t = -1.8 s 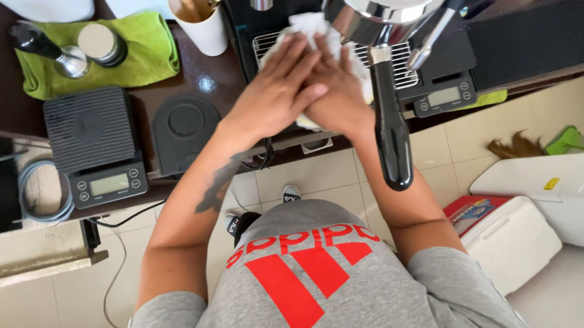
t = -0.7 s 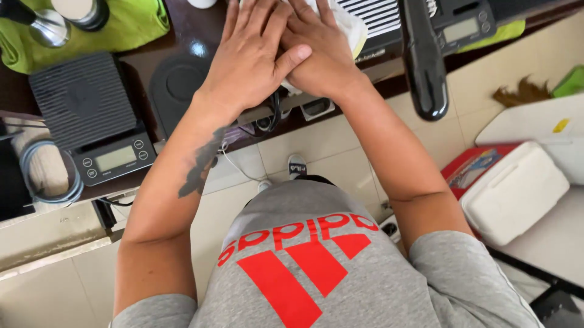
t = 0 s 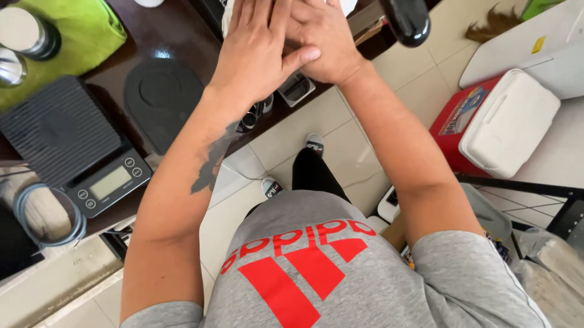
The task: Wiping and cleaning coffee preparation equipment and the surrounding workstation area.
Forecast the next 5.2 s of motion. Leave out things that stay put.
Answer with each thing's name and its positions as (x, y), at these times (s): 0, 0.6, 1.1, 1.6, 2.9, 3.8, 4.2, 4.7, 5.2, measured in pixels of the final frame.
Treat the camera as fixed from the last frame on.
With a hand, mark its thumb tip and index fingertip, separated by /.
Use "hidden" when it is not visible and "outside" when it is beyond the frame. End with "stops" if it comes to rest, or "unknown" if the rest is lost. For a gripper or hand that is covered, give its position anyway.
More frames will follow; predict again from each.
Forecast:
white cleaning cloth: (292, 11) outside outside outside outside (370, 15) (372, 46) (322, 97) (345, 35)
left hand: (315, 52)/outside (360, 52)/outside (357, 53)/(300, 6) (378, 61)/(320, 16) (391, 14)/outside (400, 23)/outside (364, 34)/(316, 25) (271, 82)/(232, 69) (381, 19)/outside
right hand: (276, 52)/(274, 29) (323, 32)/(310, 6) (320, 69)/(291, 48) (340, 83)/(307, 63) (353, 69)/(315, 52) (357, 78)/(329, 76) (350, 76)/(318, 66) (280, 117)/(271, 110) (348, 70)/(311, 59)

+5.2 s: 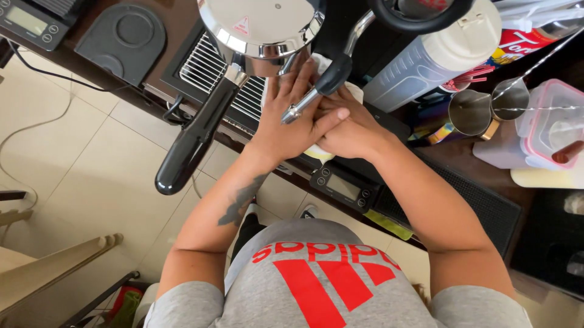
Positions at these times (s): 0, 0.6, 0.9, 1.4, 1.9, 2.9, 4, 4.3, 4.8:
white cleaning cloth: (321, 105) (275, 129) (296, 135) (332, 103) (294, 109) (315, 90) (354, 148) (294, 157) (286, 137)
left hand: (342, 115)/(330, 71) (253, 78)/(247, 48) (293, 89)/(282, 53) (351, 159)/(337, 105) (266, 134)/(255, 86) (325, 107)/(322, 67) (328, 171)/(313, 146) (274, 165)/(274, 150) (277, 161)/(271, 144)
right hand: (307, 129)/(294, 97) (233, 97)/(234, 92) (266, 108)/(268, 99) (314, 164)/(303, 126) (248, 137)/(229, 113) (294, 119)/(287, 82) (369, 151)/(357, 130) (316, 187)/(289, 168) (294, 163)/(281, 147)

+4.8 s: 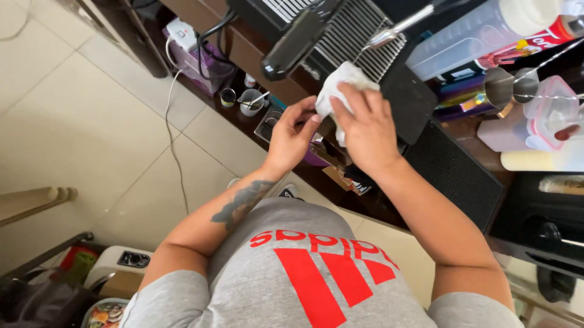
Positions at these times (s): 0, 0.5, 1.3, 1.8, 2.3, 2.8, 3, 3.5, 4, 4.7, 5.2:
white cleaning cloth: (343, 91) (322, 63) (287, 47) (367, 111) (370, 102) (308, 90) (290, 66) (289, 44) (302, 118) (339, 70) (337, 65)
left hand: (316, 117)/(312, 97) (299, 102)/(292, 80) (281, 77)/(258, 52) (354, 142)/(329, 99) (340, 132)/(324, 92) (311, 110)/(304, 82) (292, 85)/(282, 60) (255, 75)/(265, 79) (286, 59)/(291, 56) (336, 92)/(340, 67) (332, 94)/(332, 69)
right hand: (343, 121)/(334, 101) (308, 99)/(303, 74) (272, 79)/(258, 47) (342, 135)/(336, 105) (336, 124)/(333, 85) (308, 98)/(321, 66) (295, 75)/(309, 39) (298, 78)/(296, 49) (305, 109)/(303, 87) (330, 103)/(347, 75) (321, 101)/(337, 73)

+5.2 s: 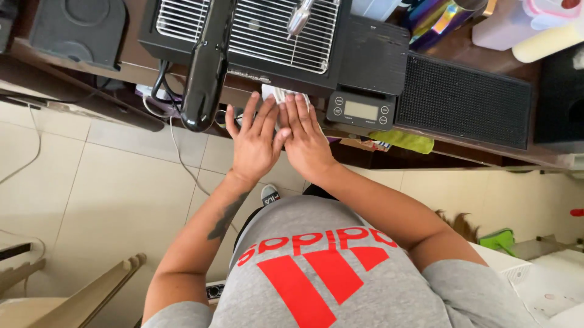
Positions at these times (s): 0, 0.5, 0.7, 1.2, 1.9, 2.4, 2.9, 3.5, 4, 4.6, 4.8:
white cleaning cloth: (281, 97) (275, 171) (289, 132) (369, 78) (350, 94) (347, 50) (360, 109) (381, 77) (419, 90) (430, 75) (425, 68)
left hand: (287, 128)/(276, 106) (259, 125)/(261, 119) (257, 114)/(264, 105) (300, 119)/(301, 107) (314, 113)/(317, 109) (312, 111)/(314, 109) (312, 111)/(315, 107) (365, 111)/(371, 95) (382, 113)/(381, 90) (389, 130)/(374, 108) (387, 134)/(373, 108)
right hand: (286, 134)/(285, 104) (281, 160)/(266, 150) (303, 127)/(282, 108) (404, 89)/(402, 52) (364, 87)/(348, 61) (358, 54)/(349, 26) (376, 112)/(361, 92) (391, 95)/(382, 73) (431, 110)/(423, 91) (444, 89)/(437, 67) (432, 95)/(426, 71)

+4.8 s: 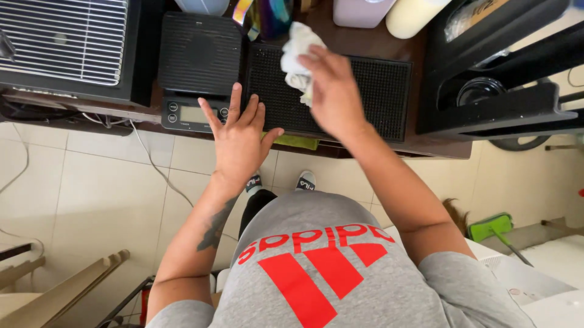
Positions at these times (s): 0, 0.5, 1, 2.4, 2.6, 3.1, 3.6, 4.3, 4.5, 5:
white cleaning cloth: (299, 59) (373, 50) (278, 55) (362, 99) (371, 96) (373, 98) (374, 97) (371, 96) (369, 96) (394, 109)
left hand: (280, 132)/(260, 107) (279, 132)/(259, 109) (281, 133)/(268, 110) (325, 141)/(321, 100) (326, 138)/(320, 99) (326, 136)/(319, 98) (328, 136)/(321, 99) (322, 136)/(320, 99) (321, 131)/(318, 99) (317, 129)/(315, 96)
right hand: (317, 86)/(299, 63) (380, 84)/(369, 59) (296, 74)/(275, 54) (375, 124)/(365, 103) (384, 118)/(381, 99) (386, 120)/(382, 101) (387, 120)/(383, 99) (384, 115)/(381, 95) (383, 118)/(378, 98) (390, 139)/(387, 123)

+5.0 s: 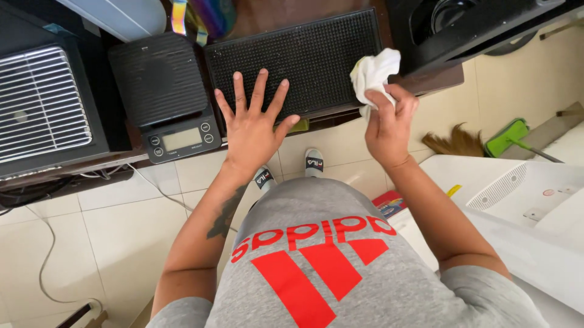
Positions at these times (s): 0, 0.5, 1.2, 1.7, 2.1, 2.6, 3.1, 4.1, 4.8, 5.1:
white cleaning cloth: (374, 76) (398, 92) (282, 105) (219, 133) (277, 126) (222, 108) (254, 95) (352, 86) (273, 132) (257, 133)
green microfiber cloth: (299, 126) (299, 126) (299, 126) (219, 130) (195, 134) (118, 84) stops
left hand: (296, 117)/(285, 83) (273, 120)/(261, 85) (240, 154)/(234, 147) (228, 139)/(223, 129) (171, 150)/(157, 116) (212, 153)/(213, 129) (252, 122)/(259, 90) (336, 102)/(344, 82) (254, 123)/(249, 109) (241, 106)/(246, 106)
right hand: (377, 109)/(369, 93) (386, 119)/(379, 106) (305, 127)/(289, 108) (244, 157)/(219, 143) (276, 121)/(272, 101) (218, 126)/(210, 101) (252, 125)/(248, 98) (330, 113)/(332, 90) (280, 110)/(276, 98) (276, 141)/(270, 122)

